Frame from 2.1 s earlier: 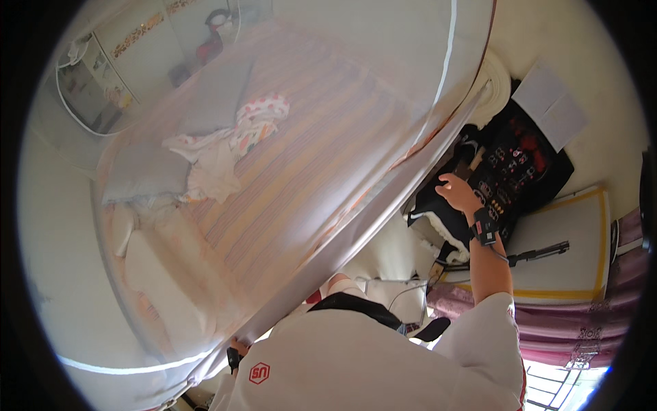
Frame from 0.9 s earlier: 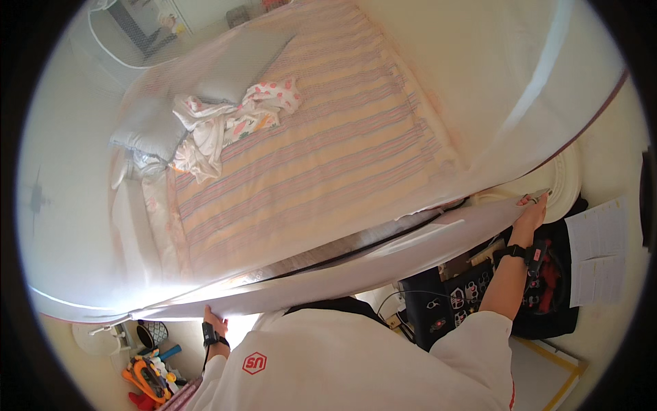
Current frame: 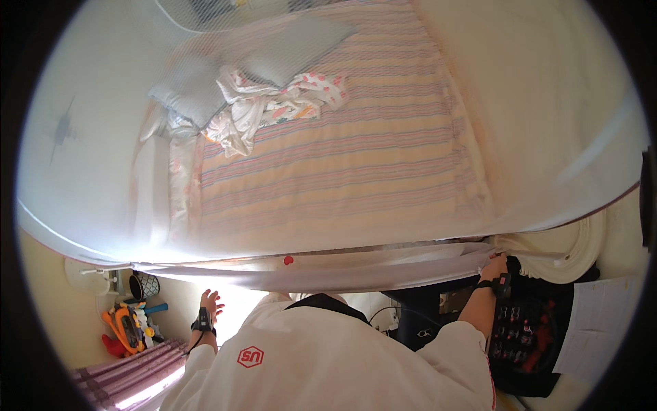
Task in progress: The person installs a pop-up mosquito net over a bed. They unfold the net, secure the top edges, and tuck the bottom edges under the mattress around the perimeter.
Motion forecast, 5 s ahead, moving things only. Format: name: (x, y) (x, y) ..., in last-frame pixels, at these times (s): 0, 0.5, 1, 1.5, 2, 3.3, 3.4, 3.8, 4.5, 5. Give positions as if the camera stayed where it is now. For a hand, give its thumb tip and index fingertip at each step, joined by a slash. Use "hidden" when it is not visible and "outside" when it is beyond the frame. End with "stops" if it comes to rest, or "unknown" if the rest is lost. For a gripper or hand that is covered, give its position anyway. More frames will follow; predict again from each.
white mesh mosquito net: (323, 139) (323, 139) (323, 139) hidden hidden (204, 162) (216, 159) (290, 120) (450, 102) (537, 176)
lilac padded bed guard rail: (313, 275) (207, 275) stops
left hand: (216, 293)/(209, 289) (218, 284)/(210, 278) (114, 248)/(108, 246) unknown
right hand: (501, 253)/(494, 254) (478, 254)/(482, 255) (519, 192)/(534, 189) (431, 226)/(455, 211) (206, 252)/(210, 235) (152, 243)/(144, 241) (158, 245)/(151, 242) (186, 275)/(181, 259) (196, 237)/(136, 209) (184, 288)/(177, 270)

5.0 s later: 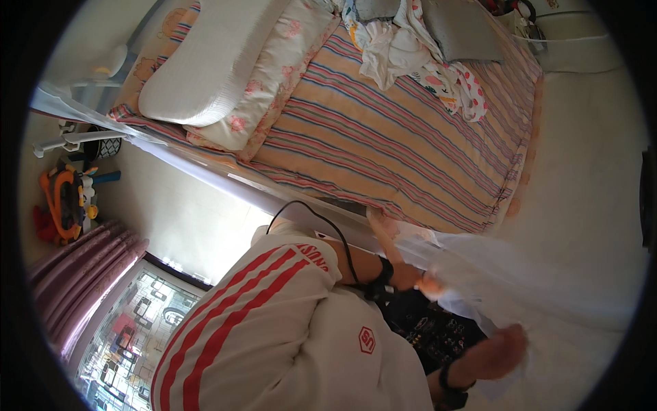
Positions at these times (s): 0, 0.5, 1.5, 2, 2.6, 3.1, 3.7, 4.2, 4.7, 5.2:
white mesh mosquito net: (534, 277) (530, 298) (486, 320) (463, 320) stops
peach striped bed sheet: (406, 134) (406, 134) (406, 134) (428, 176) (434, 167) (448, 168) (536, 180) (520, 161) (507, 165) (493, 177)
left hand: (412, 287)/(411, 286) (403, 293)/(413, 283) (356, 208)/(368, 197) (354, 194)/(360, 188) (353, 203)/(358, 198) (356, 214)/(355, 208) (434, 144)/(439, 129) stops
right hand: (495, 328)/(516, 321) (489, 253)/(503, 242) (442, 257)/(442, 254) (438, 240)/(440, 231) (445, 241)/(445, 235) (442, 246)/(442, 244) (485, 218)/(492, 217) (496, 233)/(501, 226) (494, 241)/(500, 242) (475, 257)/(484, 253)

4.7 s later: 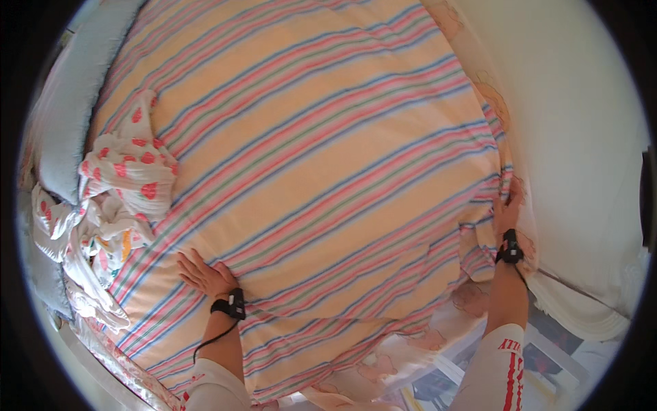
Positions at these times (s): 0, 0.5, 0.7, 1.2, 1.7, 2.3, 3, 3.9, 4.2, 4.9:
peach striped bed sheet: (303, 180) (324, 199) (328, 203) (325, 198) (318, 188) (303, 168) (303, 165) (318, 201) (313, 210) (317, 215)
right hand: (500, 195)/(513, 182) (485, 247)/(495, 229) (515, 252)/(516, 238) (501, 207)/(506, 200) (492, 164)/(491, 159) (479, 179)/(494, 160) (492, 182)/(491, 173) (490, 216)/(497, 201) (495, 234)/(511, 222) (499, 239)/(509, 228)

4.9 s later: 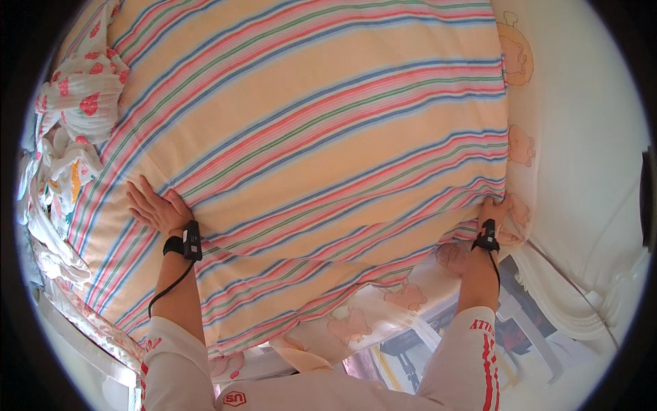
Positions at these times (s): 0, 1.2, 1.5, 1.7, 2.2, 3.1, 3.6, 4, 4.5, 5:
peach striped bed sheet: (293, 139) (295, 154) (297, 153) (297, 154) (295, 152) (297, 141) (295, 136) (295, 134) (289, 128) (288, 122)
right hand: (491, 198)/(503, 190) (496, 227)/(493, 226) (505, 224)/(512, 225) (496, 222)/(504, 222) (485, 212)/(484, 209) (487, 105)/(499, 95) (478, 112)/(484, 101) (494, 108)/(503, 98) (425, 79)/(437, 50) (463, 122)/(482, 101)

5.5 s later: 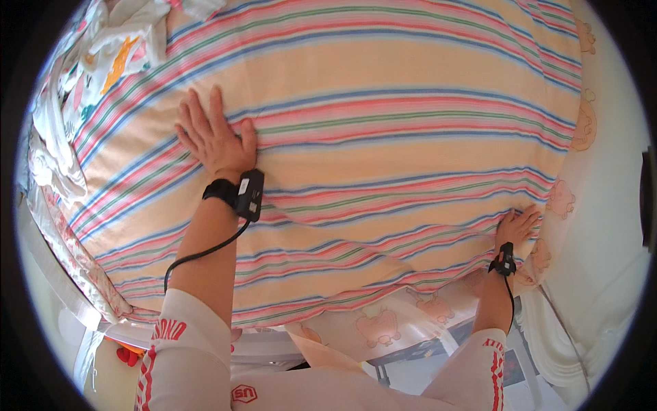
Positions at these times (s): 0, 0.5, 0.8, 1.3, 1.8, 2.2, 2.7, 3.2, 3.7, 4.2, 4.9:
peach striped bed sheet: (334, 128) (297, 140) (272, 139) (240, 162) (241, 151) (247, 156) (248, 163) (250, 164) (254, 163) (223, 162) (213, 110)
left hand: (248, 118)/(215, 88) (240, 181)/(227, 142) (185, 300)/(176, 281) (176, 307)/(166, 290) (159, 301)/(160, 305) (156, 295)/(161, 293) (141, 297)/(145, 288) (146, 299)/(148, 288) (163, 289)/(164, 288) (165, 300)/(158, 293) (137, 343)/(133, 331)
right hand: (511, 208)/(532, 202) (416, 256)/(434, 227) (388, 281)/(386, 260) (338, 297)/(325, 278) (385, 270)/(400, 252) (399, 255)/(397, 260) (377, 256)/(371, 256) (400, 249)/(400, 241) (387, 261)/(386, 254) (291, 305)/(313, 280) (289, 343)/(300, 331)

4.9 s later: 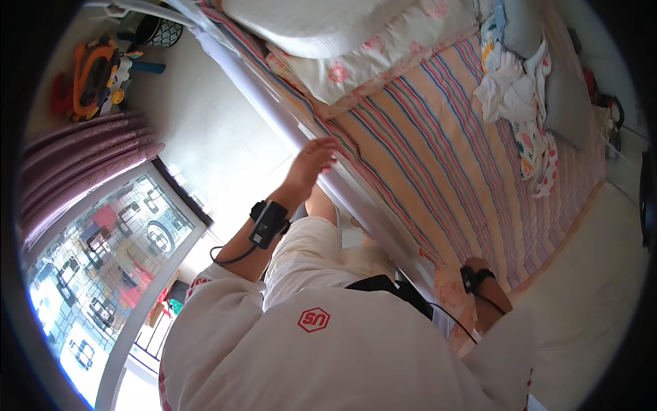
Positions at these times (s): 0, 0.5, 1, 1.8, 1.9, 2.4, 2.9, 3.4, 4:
white mesh mosquito net: (544, 293) (544, 293) hidden (614, 224) (588, 207) (499, 196) (462, 190) (460, 177) (494, 206)
lilac padded bed guard rail: (364, 211) (364, 211) (364, 211) (364, 211) (364, 211) (375, 214) (381, 229) (383, 246) hidden
left hand: (328, 151)/(334, 139) (495, 356)/(540, 321) unknown
right hand: (463, 270)/(467, 268) (359, 223)/(358, 205) (470, 245)/(472, 227) (332, 224)/(328, 198) (323, 222)/(319, 194) (406, 255)/(409, 252) (420, 263)/(426, 259) (428, 255)/(433, 250) (482, 229)/(488, 225)

